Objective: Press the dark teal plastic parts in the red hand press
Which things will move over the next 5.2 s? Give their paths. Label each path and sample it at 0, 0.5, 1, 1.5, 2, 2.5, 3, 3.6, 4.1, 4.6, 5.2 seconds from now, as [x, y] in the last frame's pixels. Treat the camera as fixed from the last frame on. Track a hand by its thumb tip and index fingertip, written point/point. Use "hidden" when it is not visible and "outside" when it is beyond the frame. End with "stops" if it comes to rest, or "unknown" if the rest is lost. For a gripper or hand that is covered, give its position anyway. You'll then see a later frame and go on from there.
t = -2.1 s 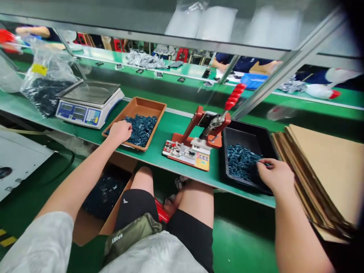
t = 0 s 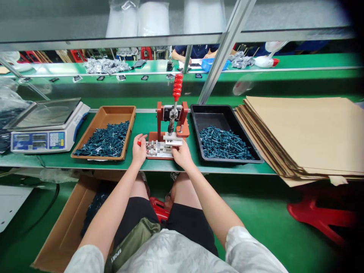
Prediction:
dark teal plastic part: hidden [160, 175] [151, 203] hidden hidden hidden hidden hidden hidden hidden hidden
dark teal plastic part: hidden hidden hidden hidden hidden [87, 152] [117, 151] [158, 149] [165, 148] hidden hidden
slim dark teal plastic part: hidden hidden hidden hidden hidden hidden hidden [184, 157] [181, 152] [182, 152] [173, 148]
left hand: [143, 138]/[143, 135] [160, 177]/[162, 172] [151, 205]/[153, 202] [105, 199]/[107, 194] [91, 153]/[81, 149] [94, 150]/[92, 152] unknown
right hand: [173, 146]/[169, 143] [162, 178]/[161, 178] [150, 206]/[153, 205] [159, 193]/[156, 190] [214, 146]/[215, 143] [219, 145]/[218, 143] [216, 140]/[212, 138] [186, 160]/[181, 159] [183, 153]/[183, 151] [181, 153]/[182, 154] [178, 149]/[176, 150]

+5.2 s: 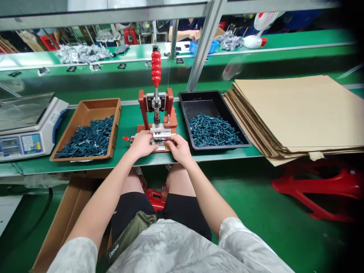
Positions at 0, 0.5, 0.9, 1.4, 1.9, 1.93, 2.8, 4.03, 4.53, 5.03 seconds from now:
red ribbed press lever: [156, 68] [156, 68] [156, 68] [156, 68] [156, 68] [156, 68] [163, 107] [153, 71] stops
left hand: [157, 144]/[157, 139] [156, 145]/[156, 141] [155, 145]/[155, 142] [151, 146]/[150, 134] [151, 145]/[139, 128] [151, 146]/[139, 128] [164, 117]/[171, 94] [129, 135]/[130, 131] [130, 192]/[137, 192] unknown
right hand: [167, 141]/[165, 142] [161, 141]/[157, 140] [160, 141]/[156, 140] [161, 139]/[155, 136] [164, 137]/[161, 133] [164, 137]/[161, 134] [163, 140]/[158, 137] [161, 138]/[158, 133] [137, 196]/[133, 195] [146, 190]/[141, 188]

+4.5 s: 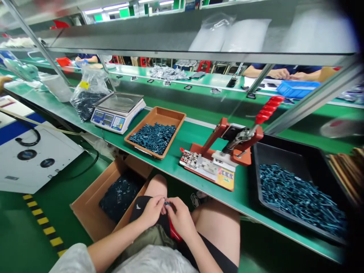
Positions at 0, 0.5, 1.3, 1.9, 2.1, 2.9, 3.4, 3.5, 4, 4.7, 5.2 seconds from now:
slim dark teal plastic part: hidden hidden hidden hidden hidden [242, 184] [233, 179] [233, 178] [224, 169] hidden hidden
right hand: [169, 206]/[165, 202] [178, 206]/[174, 200] [251, 204]/[244, 200] [298, 189]/[294, 183] [305, 187]/[295, 185] [244, 189]/[238, 184] [231, 179]/[232, 179] [232, 179]/[229, 179] [226, 173]/[225, 170] [214, 167]/[211, 160] [217, 167]/[213, 161]

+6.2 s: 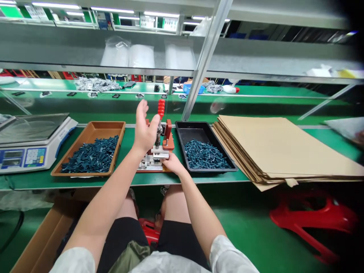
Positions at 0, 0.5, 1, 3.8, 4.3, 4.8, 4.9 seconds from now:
red ribbed press lever: [162, 108] [164, 134] [162, 109] stops
left hand: [156, 118]/[147, 101] [173, 131]/[179, 122] [144, 145]/[139, 135] [94, 167]/[89, 170] [94, 164]/[94, 166] [89, 149]/[90, 154] [98, 150]/[98, 152]

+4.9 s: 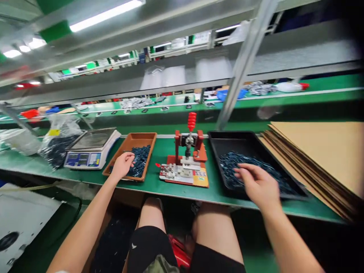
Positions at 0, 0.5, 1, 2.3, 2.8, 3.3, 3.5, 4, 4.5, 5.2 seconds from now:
small red-tipped clamp lever: [158, 165] [158, 165] [158, 165] [158, 165] [160, 163] hidden hidden hidden [166, 167] [157, 164]
dark teal plastic part: [133, 158] [177, 179] hidden hidden hidden hidden hidden hidden hidden [160, 218]
left hand: [134, 156]/[134, 158] [181, 181]/[179, 178] unknown
right hand: [235, 166]/[233, 167] [200, 172]/[198, 172] [201, 174]/[198, 173] [188, 171]/[184, 168] [190, 171]/[185, 169] [190, 170]/[188, 169] [190, 171]/[188, 169] [192, 170]/[189, 170] [188, 170]/[185, 166] [167, 219]/[161, 216]

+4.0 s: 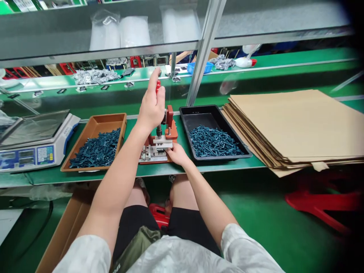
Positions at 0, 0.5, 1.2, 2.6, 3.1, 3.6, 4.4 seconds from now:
small red-tipped clamp lever: hidden [141, 151] [129, 150] stops
dark teal plastic part: hidden hidden hidden [98, 147] [148, 158] [155, 151] hidden
slim dark teal plastic part: hidden hidden hidden [210, 141] [174, 156] [174, 155] [168, 150]
left hand: [164, 93]/[164, 71] [142, 147]/[144, 145] [134, 195]/[141, 195] [103, 146]/[101, 146] [150, 161]/[151, 156] [155, 150]/[156, 151] [158, 150]/[157, 150]
right hand: [166, 149]/[164, 150] [162, 151]/[159, 147] [144, 200]/[139, 200] [211, 139]/[209, 140] [176, 155]/[174, 155] [175, 156]/[172, 155] [171, 150]/[170, 150]

